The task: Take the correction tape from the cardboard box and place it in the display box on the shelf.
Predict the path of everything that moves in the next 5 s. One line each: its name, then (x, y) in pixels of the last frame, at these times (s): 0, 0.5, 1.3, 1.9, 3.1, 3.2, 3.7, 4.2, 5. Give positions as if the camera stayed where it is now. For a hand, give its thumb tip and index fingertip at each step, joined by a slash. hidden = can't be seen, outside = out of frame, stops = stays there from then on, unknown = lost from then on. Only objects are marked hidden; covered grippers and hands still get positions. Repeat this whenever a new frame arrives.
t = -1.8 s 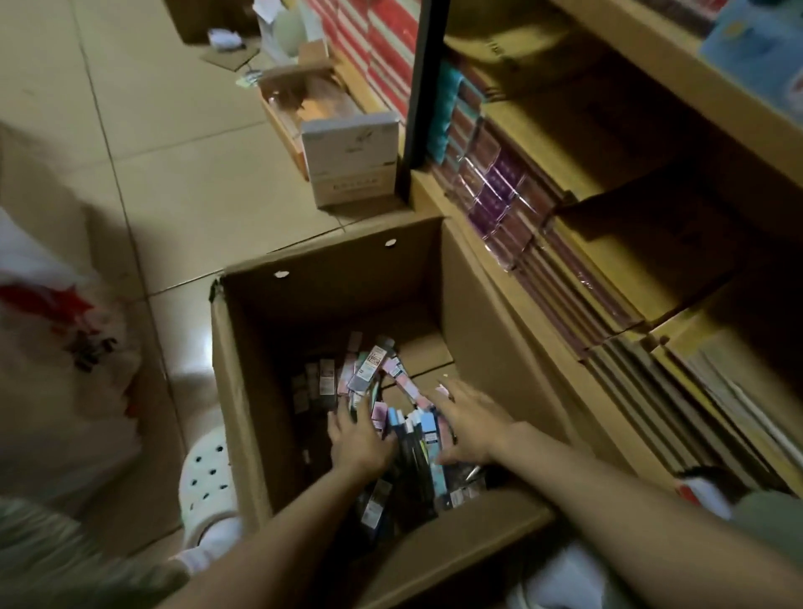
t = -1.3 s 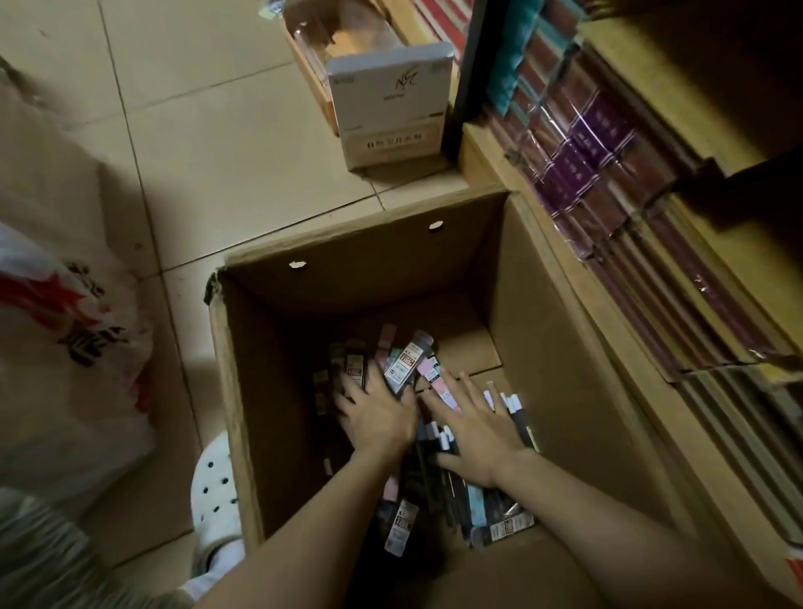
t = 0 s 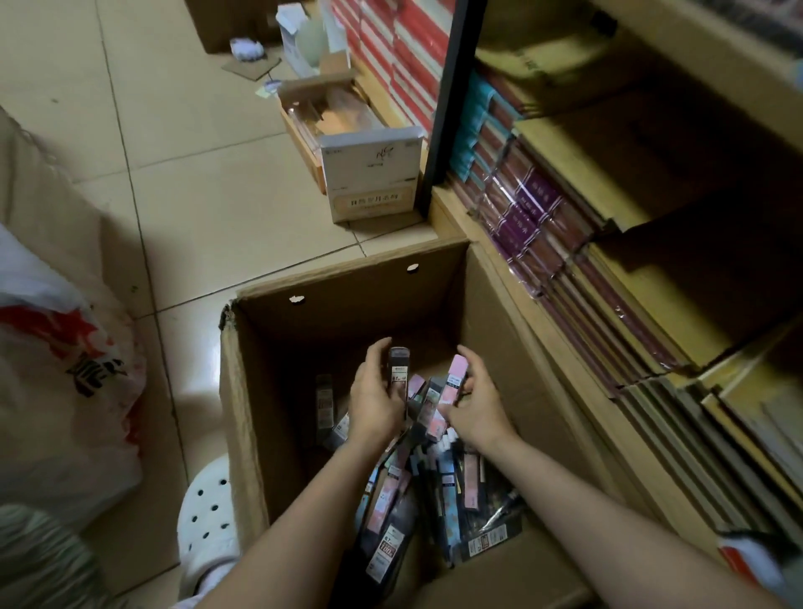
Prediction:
dark case with white label: (399, 375) (513, 290) outside outside outside outside outside hidden hidden
slim pink case: (447, 397) (637, 353) hidden outside outside outside outside outside hidden
left hand: (397, 381)/(392, 339) (532, 279)/(585, 216) outside outside outside outside outside (645, 160)/(657, 87) (378, 414)/(354, 389)
right hand: (440, 410)/(453, 346) (598, 331)/(678, 259) unknown

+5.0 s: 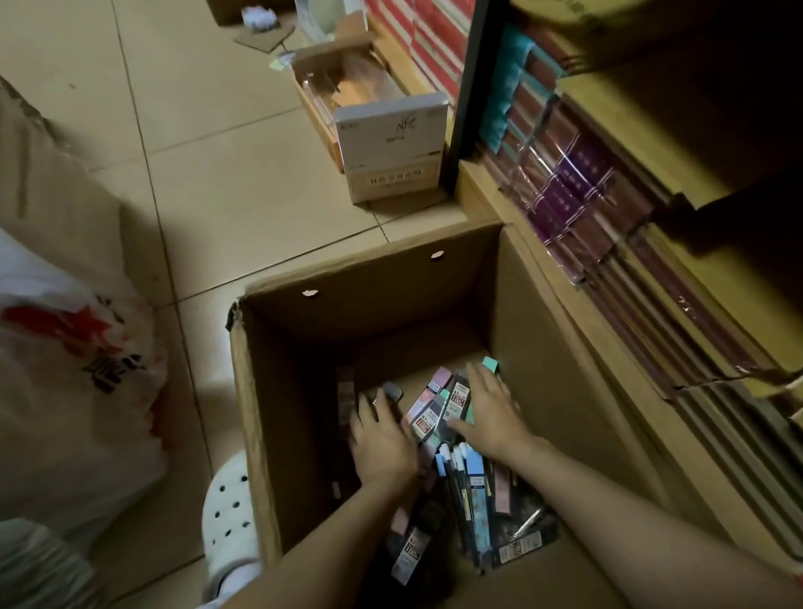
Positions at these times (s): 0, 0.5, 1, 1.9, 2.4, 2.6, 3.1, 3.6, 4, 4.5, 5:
dark case with white label: (388, 397) (396, 408) (418, 417) (362, 414) (376, 392) (435, 343) outside hidden outside outside hidden
dark case with white label: (455, 404) (459, 406) (468, 427) (377, 417) (393, 395) (453, 347) outside hidden hidden hidden hidden
slim pink case: (428, 394) (428, 394) (428, 394) (424, 397) (455, 375) (541, 344) hidden hidden hidden hidden hidden
left hand: (401, 411)/(376, 384) (404, 421)/(379, 402) (419, 414)/(421, 401) (385, 421)/(376, 410) (402, 403)/(388, 382) (471, 363)/(447, 321) outside unknown
right hand: (446, 415)/(468, 360) (457, 407)/(465, 368) (478, 411)/(479, 384) (402, 416)/(441, 365) (461, 362)/(457, 337) (542, 322)/(541, 280) unknown

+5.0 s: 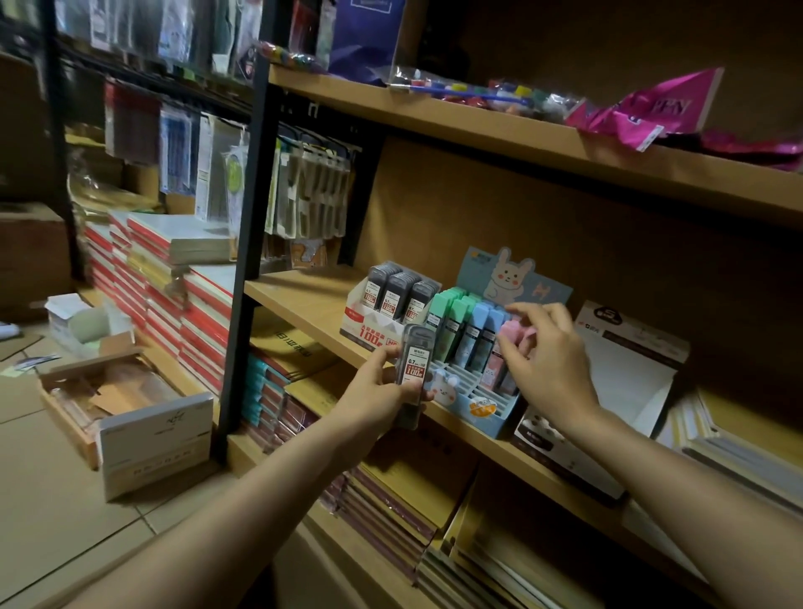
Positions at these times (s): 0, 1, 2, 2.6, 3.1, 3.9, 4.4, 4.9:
dark case with white label: (406, 363) (416, 289) (413, 309) hidden hidden hidden hidden hidden
dark case with white label: (415, 368) (411, 291) (409, 314) hidden hidden hidden hidden (413, 307)
slim green case: outside outside outside outside outside outside outside (349, 526)
slim green case: hidden hidden hidden outside outside outside outside (281, 518)
dark case with white label: hidden hidden hidden outside outside outside outside (293, 542)
left hand: (417, 381)/(417, 351) (385, 354)/(385, 306) (392, 370)/(397, 317) (274, 571)/(285, 542) outside outside outside (298, 553)/(311, 523)
right hand: (500, 334)/(504, 312) (417, 258)/(419, 253) (407, 286)/(417, 274) (322, 579)/(301, 563) outside outside outside/(278, 595) (341, 520)/(348, 454)

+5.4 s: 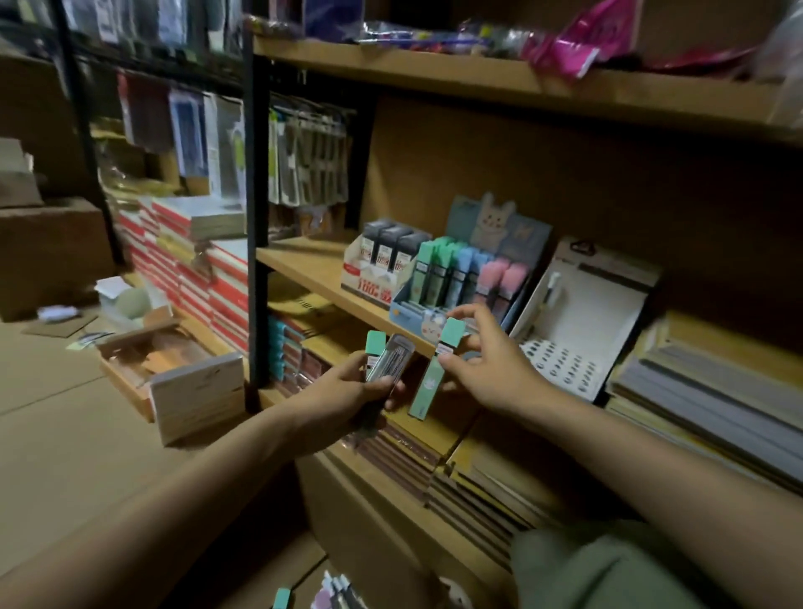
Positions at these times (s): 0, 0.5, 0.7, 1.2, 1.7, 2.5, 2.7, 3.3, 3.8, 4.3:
slim green case: (437, 368) (464, 267) (434, 264) (418, 266) (413, 271) (374, 237) (374, 237) (374, 237) hidden hidden
slim green case: (374, 358) (355, 287) (347, 283) (352, 285) (357, 290) (368, 285) (370, 285) (315, 299) (315, 305) (343, 307)
dark case with white label: (385, 375) (365, 309) (357, 303) (362, 303) (366, 311) (377, 300) (375, 308) (372, 221) (357, 250) (354, 250)
left hand: (391, 380)/(400, 362) (372, 310)/(378, 299) (363, 303)/(370, 292) (366, 302)/(372, 287) (370, 310)/(375, 293) (377, 307)/(384, 277) (372, 282)/(390, 283) (320, 290)/(324, 280) (310, 300)/(312, 287) (338, 304)/(338, 292)
right hand: (437, 353)/(443, 322) (476, 255)/(487, 229) (446, 250)/(453, 228) (436, 258)/(445, 237) (433, 267)/(440, 243) (363, 272)/(379, 280) (372, 277)/(379, 288) (373, 200)/(366, 181) (360, 229)/(362, 214) (346, 239)/(344, 227)

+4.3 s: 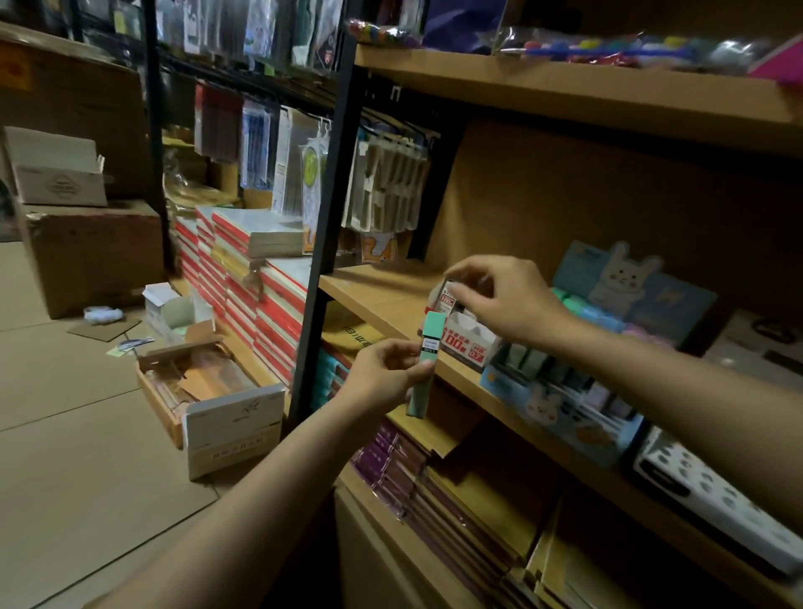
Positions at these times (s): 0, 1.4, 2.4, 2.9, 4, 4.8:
slim green case: (425, 363) (542, 338) hidden hidden hidden hidden
left hand: (429, 364)/(428, 347) (493, 417)/(515, 366) outside outside outside outside
right hand: (448, 285)/(444, 269) (525, 322)/(530, 301) outside/(423, 565) outside/(411, 559) outside/(412, 559) outside

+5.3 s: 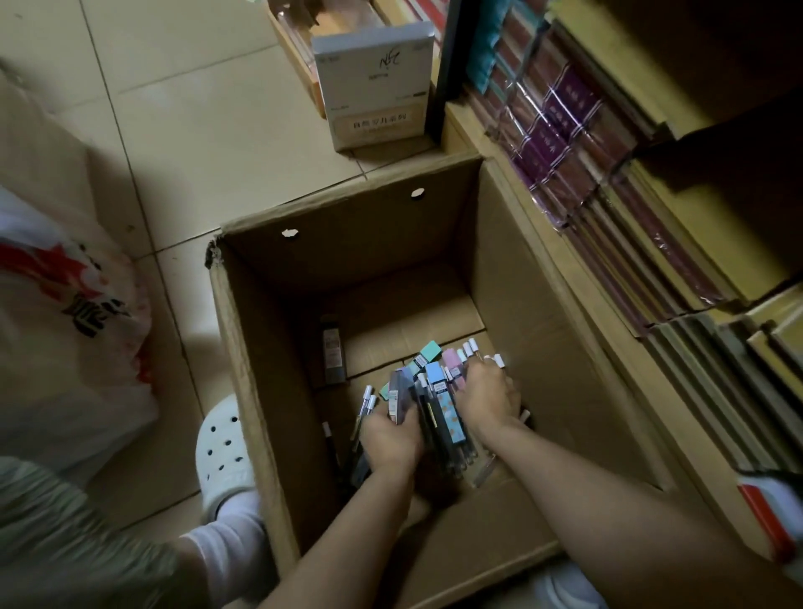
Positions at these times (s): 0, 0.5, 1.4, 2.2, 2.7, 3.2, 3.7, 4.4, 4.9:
slim pink case: (455, 370) (513, 318) hidden hidden hidden hidden hidden hidden hidden
slim blue case: (408, 383) (453, 308) outside outside outside hidden hidden hidden hidden
dark case with white label: (397, 399) (411, 307) outside outside outside hidden hidden outside outside
left hand: (409, 400)/(412, 405) (456, 309)/(466, 323) outside outside unknown
right hand: (463, 380)/(470, 367) (502, 329)/(526, 237) unknown

